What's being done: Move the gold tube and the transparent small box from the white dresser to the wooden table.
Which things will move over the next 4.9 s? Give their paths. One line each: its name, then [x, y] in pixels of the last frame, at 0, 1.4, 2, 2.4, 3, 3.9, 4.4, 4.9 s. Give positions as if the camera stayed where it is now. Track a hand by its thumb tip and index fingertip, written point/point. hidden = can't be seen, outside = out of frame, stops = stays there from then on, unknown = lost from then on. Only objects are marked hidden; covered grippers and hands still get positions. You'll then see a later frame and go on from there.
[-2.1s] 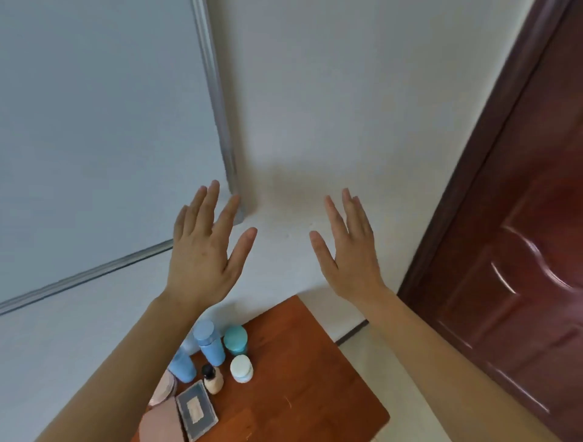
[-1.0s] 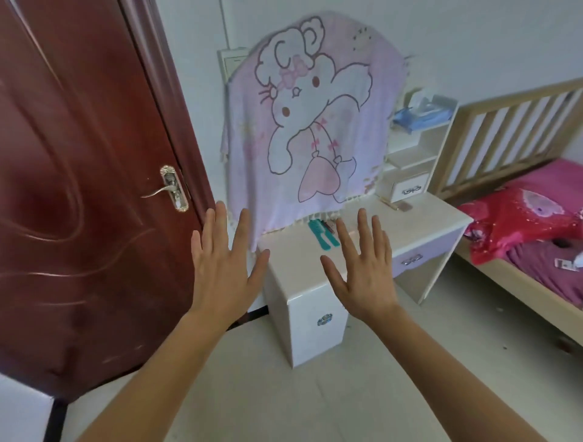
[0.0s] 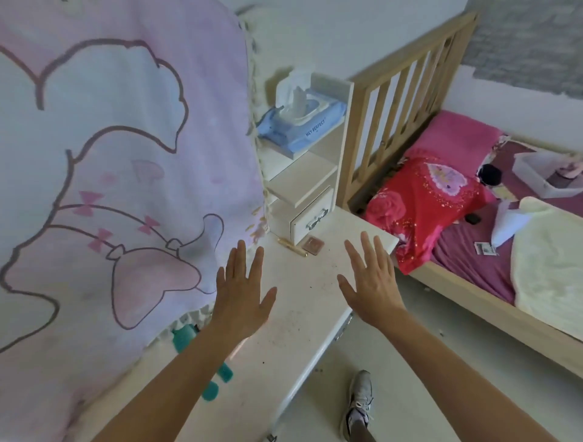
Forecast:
gold tube: [292, 247] [293, 270] [251, 292] outside hidden hidden hidden hidden
small transparent square box: [312, 245] [316, 254] [285, 254] outside hidden hidden hidden hidden
left hand: [274, 283]/[256, 246] [308, 276]/[290, 266] [278, 288]/[243, 289] outside unknown
right hand: [341, 273]/[349, 239] [323, 267]/[316, 256] [292, 270]/[280, 257] outside unknown

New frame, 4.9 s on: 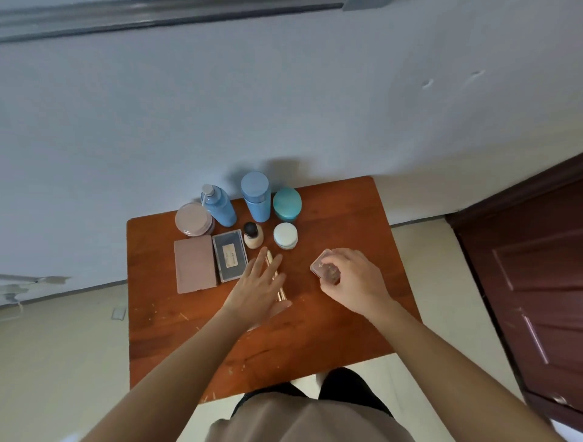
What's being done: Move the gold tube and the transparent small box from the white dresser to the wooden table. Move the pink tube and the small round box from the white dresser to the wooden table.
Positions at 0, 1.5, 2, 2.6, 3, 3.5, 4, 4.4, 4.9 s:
small transparent square box: [325, 267] [311, 242] stops
left hand: [291, 301]/[283, 273] outside unknown
right hand: [322, 281]/[323, 261] outside unknown

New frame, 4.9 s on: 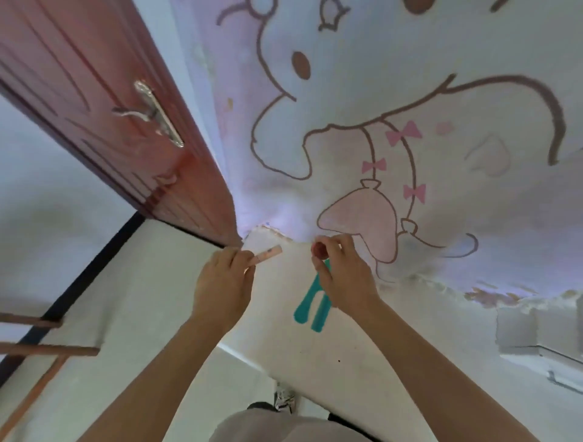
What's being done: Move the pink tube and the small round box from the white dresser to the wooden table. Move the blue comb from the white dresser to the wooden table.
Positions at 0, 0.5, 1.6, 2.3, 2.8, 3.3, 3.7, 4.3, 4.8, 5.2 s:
pink tube: [266, 255] outside outside outside outside stops
small round red box: [320, 249] outside outside outside outside outside stops
left hand: [247, 267]/[247, 261] outside outside outside outside outside outside outside outside outside
right hand: [318, 256]/[318, 243] outside outside outside outside outside outside outside outside outside

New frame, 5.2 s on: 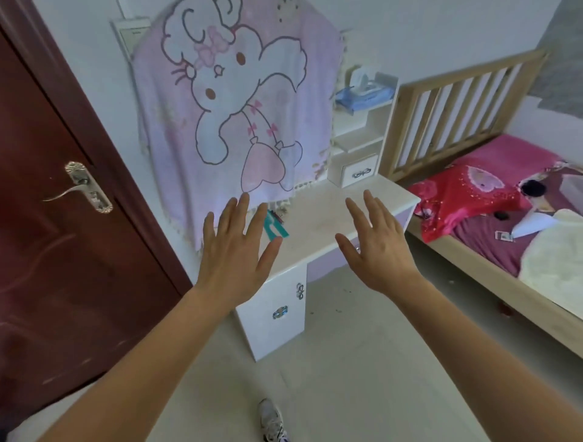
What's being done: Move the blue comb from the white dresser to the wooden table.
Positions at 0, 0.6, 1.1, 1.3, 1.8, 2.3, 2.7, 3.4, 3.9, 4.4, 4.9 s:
teal wide-tooth comb: [269, 226] [269, 226] [269, 226] [269, 226] [257, 231] [256, 230] [218, 211] outside hidden hidden hidden
teal tail comb: [280, 228] [280, 228] [280, 228] [280, 228] [283, 226] [281, 229] [248, 214] [9, 358] outside hidden outside
left hand: [275, 238]/[259, 209] [282, 177]/[275, 166] [271, 207]/[259, 203] [275, 222]/[265, 217] [263, 247]/[258, 246] [255, 238]/[253, 241] [231, 223]/[230, 223] outside/[49, 441] unknown
right hand: [341, 234]/[352, 199] [305, 173]/[308, 154] [301, 198]/[295, 186] [296, 208]/[288, 202] [292, 226]/[294, 226] [291, 224]/[289, 223] [263, 208]/[262, 207] [97, 326]/[81, 331] outside unknown

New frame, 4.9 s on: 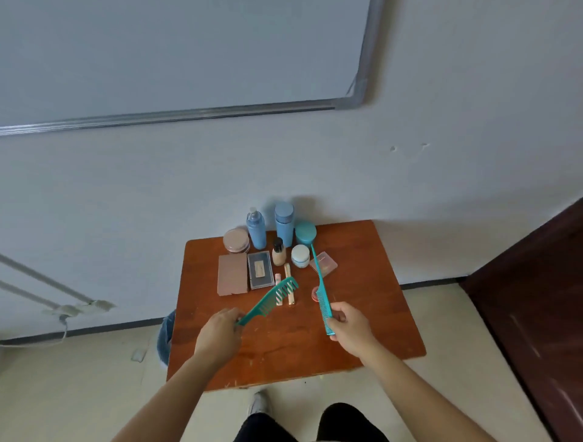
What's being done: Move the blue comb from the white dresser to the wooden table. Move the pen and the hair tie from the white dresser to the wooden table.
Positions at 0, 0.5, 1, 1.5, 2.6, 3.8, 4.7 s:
teal wide-tooth comb: [269, 300] [268, 314] [277, 322] stops
teal tail comb: [322, 293] [307, 303] [305, 312] stops
left hand: [240, 322]/[247, 314] [246, 319]/[250, 303] [274, 250]/[273, 235] [497, 312]/[509, 262] unknown
right hand: [326, 317]/[326, 306] [310, 322]/[315, 309] [353, 270]/[362, 263] outside unknown

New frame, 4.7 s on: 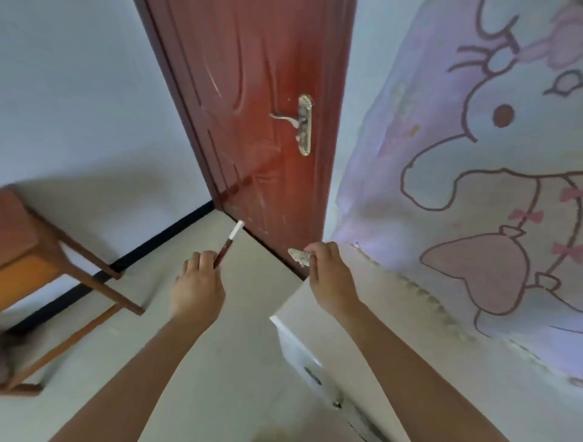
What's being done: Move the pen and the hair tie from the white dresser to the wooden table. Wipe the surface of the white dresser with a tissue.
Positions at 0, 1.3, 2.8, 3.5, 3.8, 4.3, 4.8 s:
dark red pen with white cap: [228, 244] outside hidden hidden hidden hidden hidden
cream scrunchie hair tie: [300, 257] outside outside hidden hidden hidden hidden
left hand: [217, 264]/[215, 257] outside outside [11, 232]/[30, 188] [167, 349]/[206, 307] outside outside
right hand: [312, 257]/[307, 251] outside outside [65, 293]/[93, 275] outside outside unknown

